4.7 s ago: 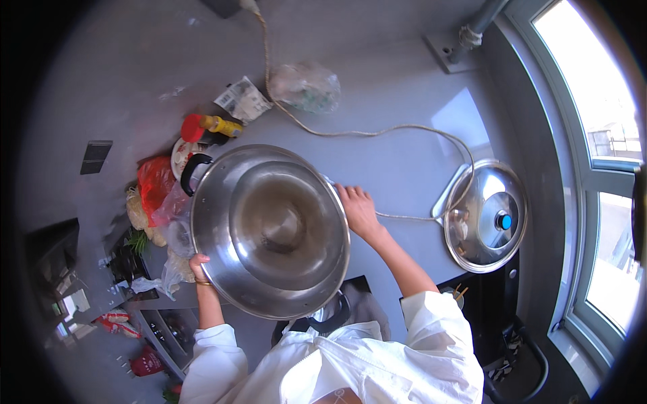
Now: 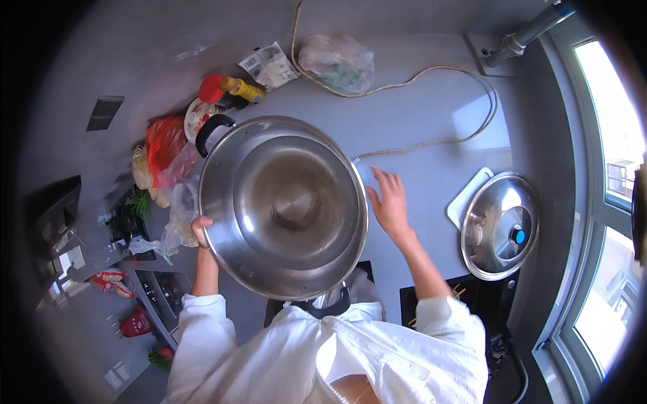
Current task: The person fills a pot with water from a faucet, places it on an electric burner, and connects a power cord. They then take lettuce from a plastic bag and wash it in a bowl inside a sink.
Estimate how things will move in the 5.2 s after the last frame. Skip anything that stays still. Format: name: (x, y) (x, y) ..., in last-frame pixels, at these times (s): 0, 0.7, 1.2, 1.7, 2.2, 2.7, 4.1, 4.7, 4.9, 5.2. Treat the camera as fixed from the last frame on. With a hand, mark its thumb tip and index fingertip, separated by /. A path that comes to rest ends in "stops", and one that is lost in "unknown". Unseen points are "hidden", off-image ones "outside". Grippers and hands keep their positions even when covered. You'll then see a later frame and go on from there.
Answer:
steel electric pot with black handles: (283, 208) (316, 185) (369, 175) (380, 168) (368, 183) (374, 207) (375, 196) (388, 177) (385, 179) (391, 182)
steel lid with blue knob: (500, 225) (500, 225) (500, 225) (500, 225) (500, 225) (500, 225) (549, 259) (385, 180) (383, 181) (407, 175)
left hand: (205, 220)/(223, 200) (249, 221)/(260, 208) (331, 280)/(311, 237) (255, 224)/(266, 213) (268, 206)/(283, 208) (275, 249)/(285, 250) (280, 243)/(287, 241) (303, 201)/(304, 192) (307, 201)/(307, 190) (310, 196)/(312, 192)
right hand: (375, 188)/(374, 172) (405, 193)/(410, 170) (439, 115)/(434, 92) (453, 161)/(458, 143) (368, 279)/(372, 267) (379, 236)/(396, 220) (569, 272)/(573, 264) (398, 164)/(402, 147) (398, 166)/(402, 150) (424, 163)/(427, 147)

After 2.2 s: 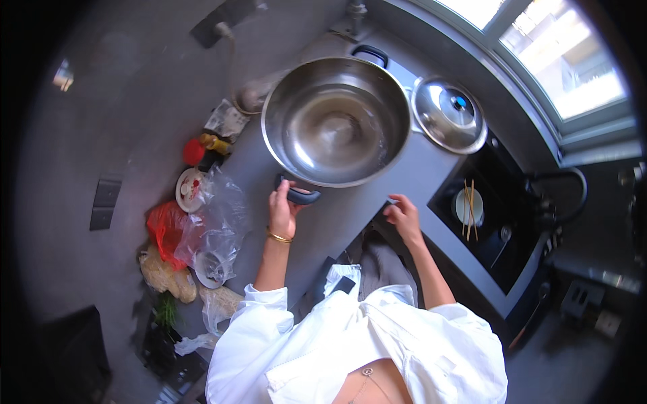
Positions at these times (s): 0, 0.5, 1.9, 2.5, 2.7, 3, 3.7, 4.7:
steel electric pot with black handles: (337, 123) (350, 129) (346, 126) (345, 117) (345, 120) (349, 118) (345, 127) (345, 127)
steel lid with blue knob: (450, 115) (450, 115) (477, 81) (343, 110) (342, 110) (352, 101) (352, 101) (339, 110)
left hand: (283, 183)/(295, 183) (308, 208)/(316, 210) (308, 201)/(313, 202) (305, 168)/(302, 170) (308, 164)/(303, 167) (308, 157)/(307, 164) (312, 176)/(324, 176) (273, 323)/(271, 319)
right hand: (394, 206)/(389, 198) (376, 177)/(379, 163) (492, 71)/(488, 66) (341, 86)/(336, 77) (341, 85)/(336, 77) (353, 78)/(348, 71) (351, 76)/(349, 64) (306, 171)/(295, 163)

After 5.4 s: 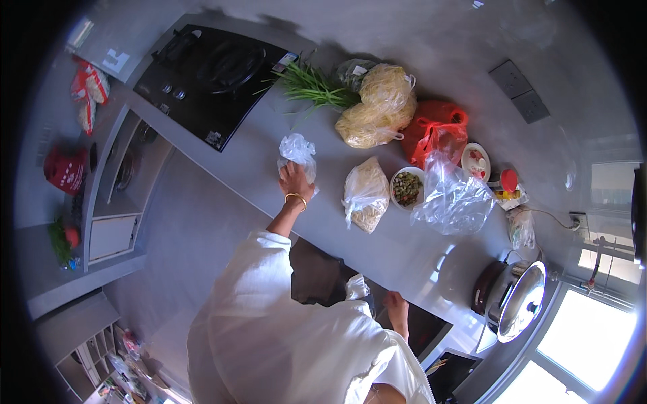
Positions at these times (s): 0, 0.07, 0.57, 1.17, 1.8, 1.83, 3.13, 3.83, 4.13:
small knotted white plastic bag: (297, 160) (302, 156) (295, 142) (332, 135) stops
empty clear plastic bag: (453, 198) (453, 198) (453, 198) (453, 198) (453, 198) (453, 198) (403, 320) (457, 222) (426, 83)
left hand: (312, 185)/(300, 165) (313, 184)/(302, 165) (317, 165)/(302, 145) (325, 213)/(322, 199) (343, 235)/(344, 224) (343, 236)/(344, 225) (388, 310)/(392, 306) (446, 226)/(448, 208) (414, 86)/(418, 76)
right hand: (388, 297)/(388, 293) (386, 303)/(385, 301) (377, 325)/(374, 324) (367, 331)/(365, 329) (410, 258)/(405, 255) (414, 251)/(409, 248) (388, 330)/(404, 324) (434, 316)/(442, 306) (407, 313)/(408, 307)

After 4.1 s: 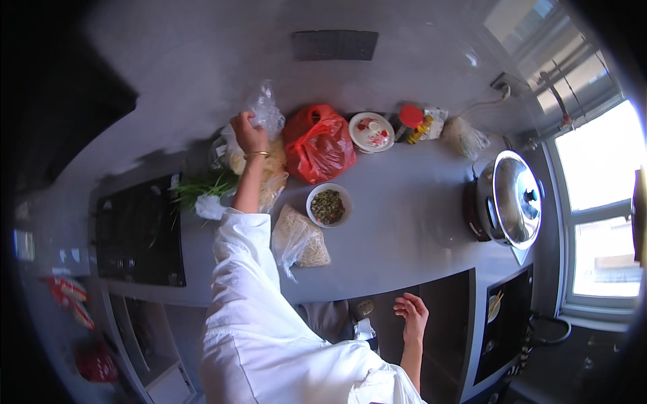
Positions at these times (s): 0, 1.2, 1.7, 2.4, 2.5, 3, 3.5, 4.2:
empty clear plastic bag: (263, 113) hidden (238, 117) stops
red plastic bag of lettuce: (318, 143) (330, 117) (468, 280) (524, 287) (529, 284) (519, 278) (518, 276) (502, 273)
wooden chopsticks: (494, 306) (494, 306) (494, 306) (494, 306) (494, 306) (480, 303) (483, 330) (482, 338)
left hand: (256, 126)/(251, 117) (320, 61)/(325, 61) (475, 232)/(475, 237) (527, 282)/(530, 277) (524, 279)/(525, 270) (517, 268)/(518, 255) (512, 267)/(513, 253) (484, 267)/(482, 265)
right hand: (407, 300)/(404, 295) (407, 350)/(406, 345) (452, 332)/(455, 325) (511, 305)/(513, 301) (502, 311)/(505, 307) (473, 305)/(480, 305) (474, 336)/(478, 337) (506, 290)/(506, 286)

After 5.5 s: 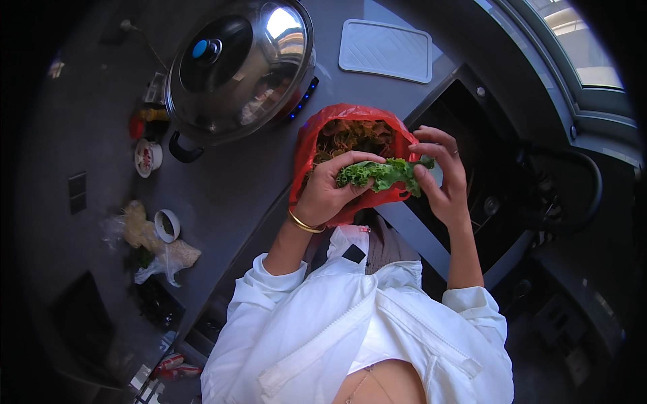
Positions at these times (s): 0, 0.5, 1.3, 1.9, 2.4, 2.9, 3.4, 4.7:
green lettuce leaf: (384, 174) (432, 212) (442, 166) stops
green lettuce leaf with pale stem: hidden hidden hidden hidden (365, 141) (374, 157) (358, 157) (455, 200)
left hand: (374, 188)/(380, 156) (426, 221)/(426, 205) (450, 188)/(443, 178) (362, 133)/(362, 122) (361, 155)/(363, 138) (349, 155)/(352, 142) (360, 169)/(358, 160) (445, 223)/(450, 205)
right hand: (414, 170)/(418, 154) (440, 214)/(441, 204) (454, 177)/(449, 178) (378, 150)/(375, 137) (379, 153)/(377, 136) (408, 155)/(407, 145) (370, 174)/(368, 153) (451, 203)/(458, 192)

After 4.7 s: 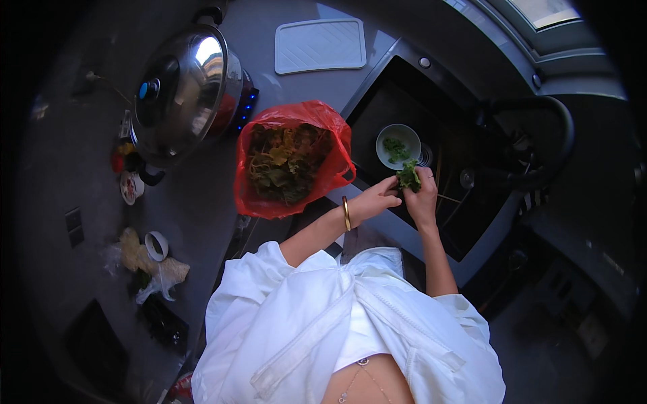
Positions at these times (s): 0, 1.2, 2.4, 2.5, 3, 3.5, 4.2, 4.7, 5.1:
green lettuce leaf with pale stem: (408, 177) (386, 147) stops
large light green lettuce leaf: hidden (293, 150) (303, 167) (302, 169) (293, 173) (293, 175) (312, 166) (308, 152) (298, 182)
left hand: (397, 202)/(404, 183) (273, 141)/(277, 128) (283, 153)/(286, 134) (284, 155)/(287, 135) (286, 160)/(288, 138) (287, 172)/(289, 160) (290, 165)/(288, 154) (300, 157)/(299, 142) (280, 188)/(281, 177)
right hand: (407, 181)/(412, 169) (325, 122)/(324, 118) (315, 165)/(318, 151) (314, 164)/(316, 149) (296, 159)/(296, 151) (308, 160)/(308, 144) (316, 160)/(313, 144) (305, 135)/(307, 133) (311, 130)/(309, 134)

